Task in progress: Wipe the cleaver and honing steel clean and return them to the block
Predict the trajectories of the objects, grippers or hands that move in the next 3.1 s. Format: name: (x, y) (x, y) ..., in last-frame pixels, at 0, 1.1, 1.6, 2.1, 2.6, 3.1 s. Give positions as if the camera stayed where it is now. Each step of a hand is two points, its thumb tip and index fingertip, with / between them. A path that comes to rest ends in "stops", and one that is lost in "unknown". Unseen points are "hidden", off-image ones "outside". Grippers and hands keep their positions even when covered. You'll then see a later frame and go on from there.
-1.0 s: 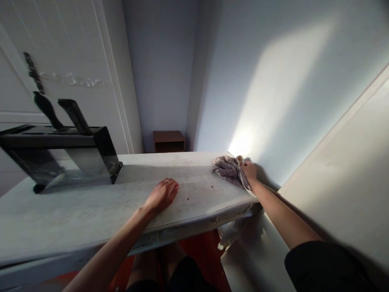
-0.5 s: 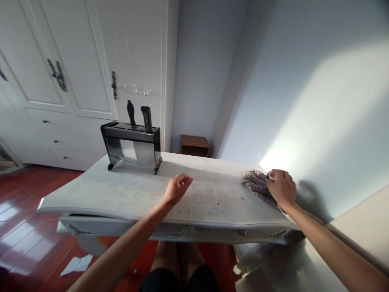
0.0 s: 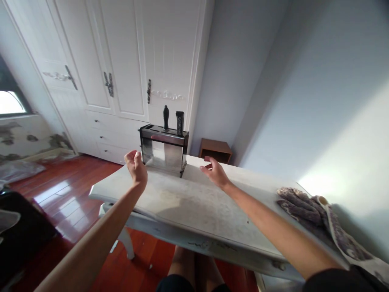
black and steel knife block with cleaver and honing steel: (165, 150) (170, 150) (203, 154) (239, 157) (266, 163) (289, 168)
right hand: (202, 167)/(203, 159) (186, 160)/(186, 147) (219, 164)/(216, 154) (255, 168)/(254, 163) (284, 174)/(279, 167) (307, 180)/(308, 177)

